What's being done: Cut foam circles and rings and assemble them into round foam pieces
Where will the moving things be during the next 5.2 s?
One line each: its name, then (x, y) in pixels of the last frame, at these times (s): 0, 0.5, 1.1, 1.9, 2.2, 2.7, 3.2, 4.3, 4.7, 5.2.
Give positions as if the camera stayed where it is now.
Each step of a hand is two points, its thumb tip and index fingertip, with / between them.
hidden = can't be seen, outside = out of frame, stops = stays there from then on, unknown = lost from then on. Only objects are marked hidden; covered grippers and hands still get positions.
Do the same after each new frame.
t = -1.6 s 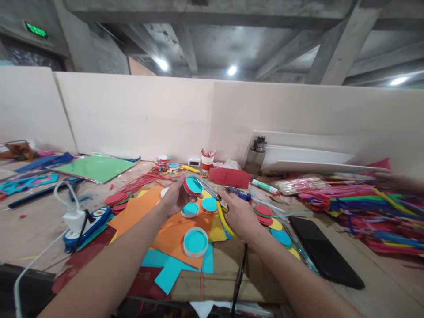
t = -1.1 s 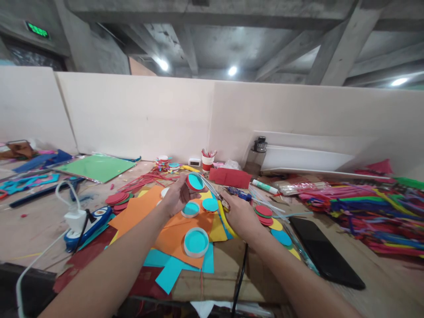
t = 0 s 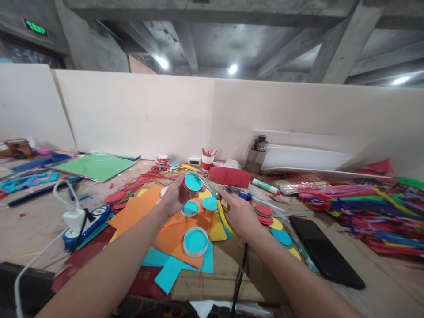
left hand: (185, 173)/(197, 179) (185, 173)/(199, 184) (188, 173)/(198, 189) (184, 172)/(199, 187) (181, 170)/(197, 187) (186, 173)/(197, 186) (181, 170)/(199, 183) (189, 174)/(200, 191) (187, 173)/(200, 188) (185, 173)/(196, 190)

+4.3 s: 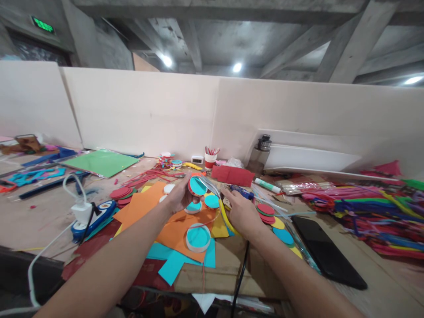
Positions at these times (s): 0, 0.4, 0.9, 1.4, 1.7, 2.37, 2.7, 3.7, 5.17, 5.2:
yellow-handled scissors: (221, 196) (221, 197) (220, 197) (227, 197) (235, 197) (230, 206) (244, 209) stops
teal and red round foam piece: (197, 186) (195, 186) (192, 186) (197, 182) (196, 181) (187, 181) (186, 179) (198, 191) hidden hidden
teal foam circle with thin white ring: (193, 207) (193, 207) (193, 207) (193, 207) (193, 207) (193, 207) (193, 207) (205, 190) (200, 207) (200, 207)
left hand: (192, 171)/(203, 188) (191, 171)/(203, 186) (188, 170)/(199, 187) (191, 172)/(202, 179) (191, 174)/(198, 174) (188, 175)/(189, 175) (189, 179)/(188, 174) (201, 181)/(205, 181) (195, 191)/(193, 191) (195, 191)/(193, 191)
right hand: (229, 205)/(220, 189) (225, 203)/(220, 191) (226, 204)/(219, 192) (228, 202)/(224, 194) (236, 203)/(239, 200) (227, 206)/(227, 202) (202, 209)/(197, 209) (205, 197)/(203, 197) (199, 245)/(197, 242) (199, 234)/(199, 230)

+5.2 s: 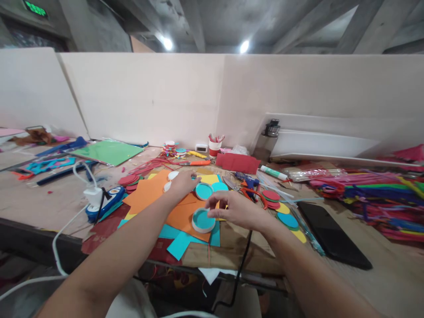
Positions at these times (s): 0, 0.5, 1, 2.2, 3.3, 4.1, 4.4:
yellow-handled scissors: (248, 193) (248, 193) (248, 193) (235, 181) (232, 181) stops
teal foam circle with wide white ring: (203, 220) (224, 183) (220, 181) (205, 162) (209, 165) stops
left hand: (200, 178)/(198, 178) (206, 165)/(209, 171) (223, 191)/(224, 171) (203, 166)/(202, 152) (208, 170)/(209, 157) (202, 168)/(209, 164) (199, 164)/(207, 161)
right hand: (205, 216)/(205, 213) (220, 193)/(221, 193) (218, 189)/(220, 189) (231, 189)/(228, 172) (234, 189)/(229, 176) stops

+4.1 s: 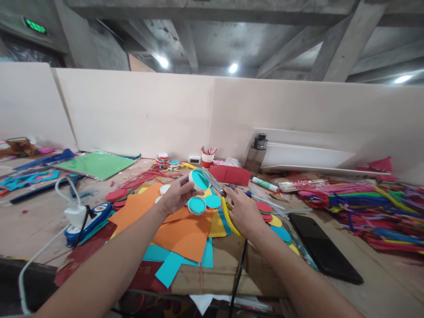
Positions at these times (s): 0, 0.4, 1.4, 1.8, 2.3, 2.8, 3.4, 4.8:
left hand: (194, 182)/(200, 178) (191, 178)/(199, 175) (190, 176)/(201, 175) (187, 173)/(201, 178) (190, 175)/(202, 186) (188, 172)/(201, 178) (186, 172)/(200, 180) (189, 171)/(202, 176)

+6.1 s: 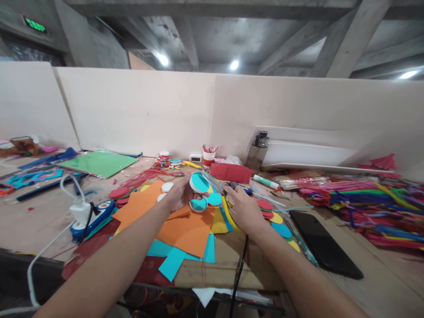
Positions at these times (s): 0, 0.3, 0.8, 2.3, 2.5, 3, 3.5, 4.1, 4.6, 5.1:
left hand: (192, 169)/(204, 182) (188, 168)/(202, 183) (189, 169)/(204, 181) (185, 168)/(202, 186) (185, 166)/(202, 178) (189, 169)/(203, 185) (188, 168)/(202, 181) (186, 167)/(200, 183) (186, 167)/(199, 185) (186, 168)/(196, 187)

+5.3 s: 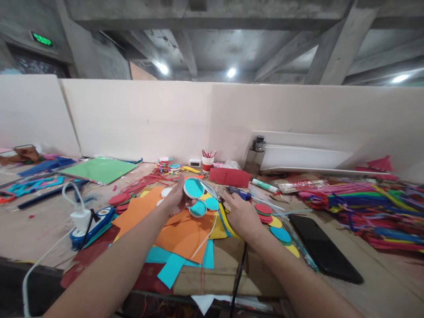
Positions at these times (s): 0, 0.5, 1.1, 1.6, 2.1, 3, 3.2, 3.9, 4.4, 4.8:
yellow-handled scissors: (220, 200) (220, 199) (218, 202) (217, 201) (220, 201) (248, 214) stops
teal and red round foam piece: hidden hidden hidden hidden hidden (186, 202) (186, 202) (186, 202) (186, 202) (195, 195)
teal foam circle with wide white ring: (193, 188) (194, 190) (190, 191) (190, 194) (190, 192) (183, 181) (182, 180) (183, 186) (180, 180) (178, 182)
teal foam circle with thin white ring: (197, 208) (197, 208) (197, 208) (197, 208) (197, 208) (197, 208) (198, 208) (217, 224) stops
left hand: (183, 172)/(197, 191) (185, 175)/(199, 196) (181, 173)/(197, 198) (187, 176)/(198, 201) (187, 174)/(200, 192) (178, 172)/(186, 172) (179, 173)/(187, 172) (187, 180)/(187, 182) (180, 173)/(184, 171) (179, 170)/(183, 172)
right hand: (227, 207)/(220, 192) (225, 207)/(219, 194) (224, 208)/(218, 196) (222, 209)/(218, 198) (225, 205)/(219, 196) (215, 201)/(215, 198) (200, 201)/(204, 197) (214, 204)/(217, 211) (195, 203)/(198, 191) (193, 199)/(195, 188)

